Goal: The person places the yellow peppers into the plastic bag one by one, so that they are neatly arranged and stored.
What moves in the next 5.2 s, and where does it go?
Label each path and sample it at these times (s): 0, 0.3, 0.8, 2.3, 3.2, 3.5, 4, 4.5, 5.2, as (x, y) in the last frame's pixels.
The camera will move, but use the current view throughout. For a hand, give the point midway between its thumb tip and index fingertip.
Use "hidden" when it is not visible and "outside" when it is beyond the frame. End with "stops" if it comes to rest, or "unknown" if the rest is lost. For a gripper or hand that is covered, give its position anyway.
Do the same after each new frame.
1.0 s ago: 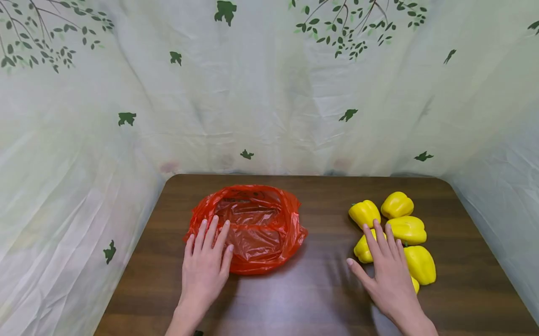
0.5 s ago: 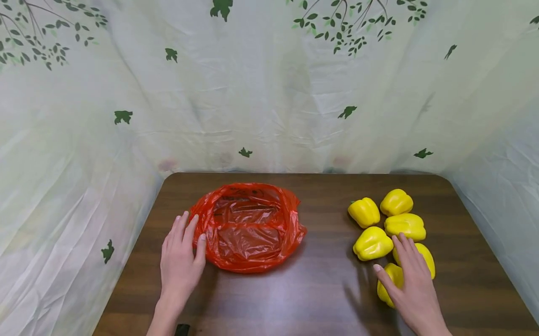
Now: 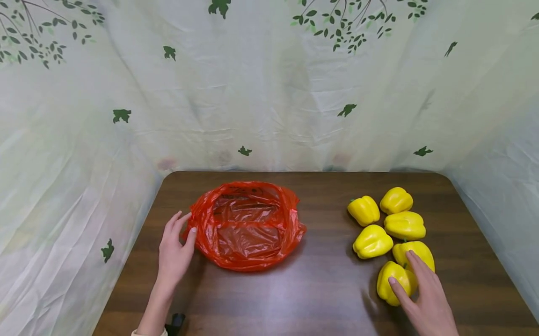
yellow bell pepper: (393, 284) (393, 284) (393, 282) (386, 283) (351, 266) (339, 262) (320, 251) (304, 242) (273, 230)
right hand: (389, 263) (391, 272) (384, 277) (383, 275) (350, 257) (339, 254) (322, 247) (306, 239) (276, 229)

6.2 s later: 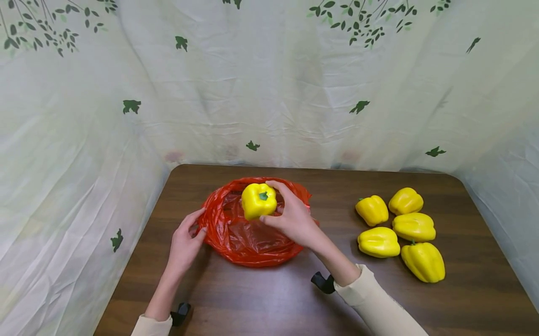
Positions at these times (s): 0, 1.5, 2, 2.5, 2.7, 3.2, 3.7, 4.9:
yellow bell pepper: (259, 202) (240, 200) (239, 201) (237, 205) stops
right hand: (255, 201) (236, 197) (234, 198) (232, 200) (231, 200) (233, 199) (233, 198) (239, 198)

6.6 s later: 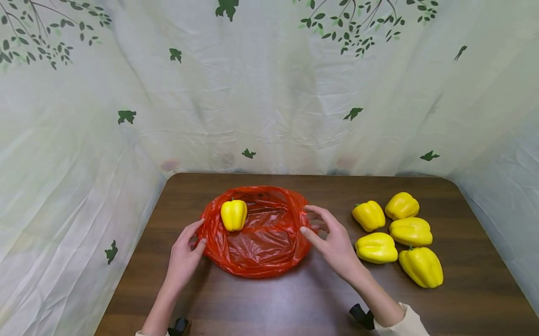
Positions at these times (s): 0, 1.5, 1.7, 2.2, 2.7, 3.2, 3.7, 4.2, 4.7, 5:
yellow bell pepper: (369, 216) (369, 216) (369, 216) (369, 216) (367, 215) (368, 216) (366, 217) (364, 217) (359, 212) (352, 210)
right hand: (294, 218) (348, 213) (354, 210) (361, 204) (363, 203) (361, 207) (360, 209) (358, 209) (352, 204) (346, 203)

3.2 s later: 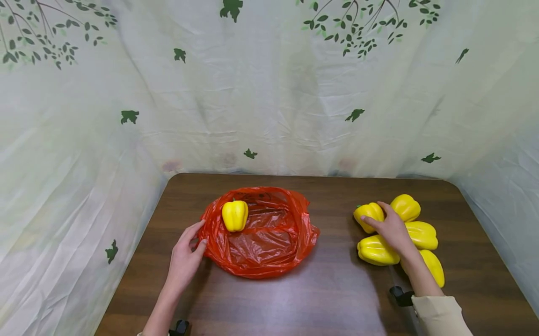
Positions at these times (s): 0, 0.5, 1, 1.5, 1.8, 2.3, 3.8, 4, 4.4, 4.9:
yellow bell pepper: (369, 217) (368, 218) (366, 218) (360, 213) (354, 211) (343, 210) (298, 209) (291, 210) (245, 216) (245, 216)
right hand: (363, 208) (361, 210) (359, 210) (354, 205) (348, 204) (339, 203) (297, 204) (290, 206) (276, 209) (261, 211)

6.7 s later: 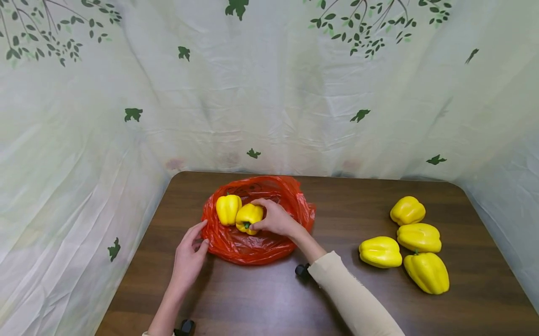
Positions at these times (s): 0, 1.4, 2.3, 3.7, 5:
right hand: (242, 215) (246, 210) (248, 201) (245, 201) (247, 207)

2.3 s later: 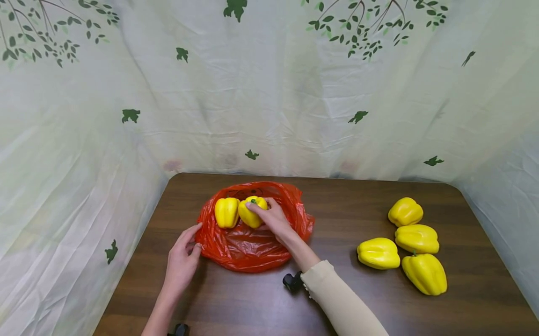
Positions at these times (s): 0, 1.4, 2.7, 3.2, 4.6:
right hand: (246, 202) (243, 203) (245, 208) (253, 216) (295, 256)

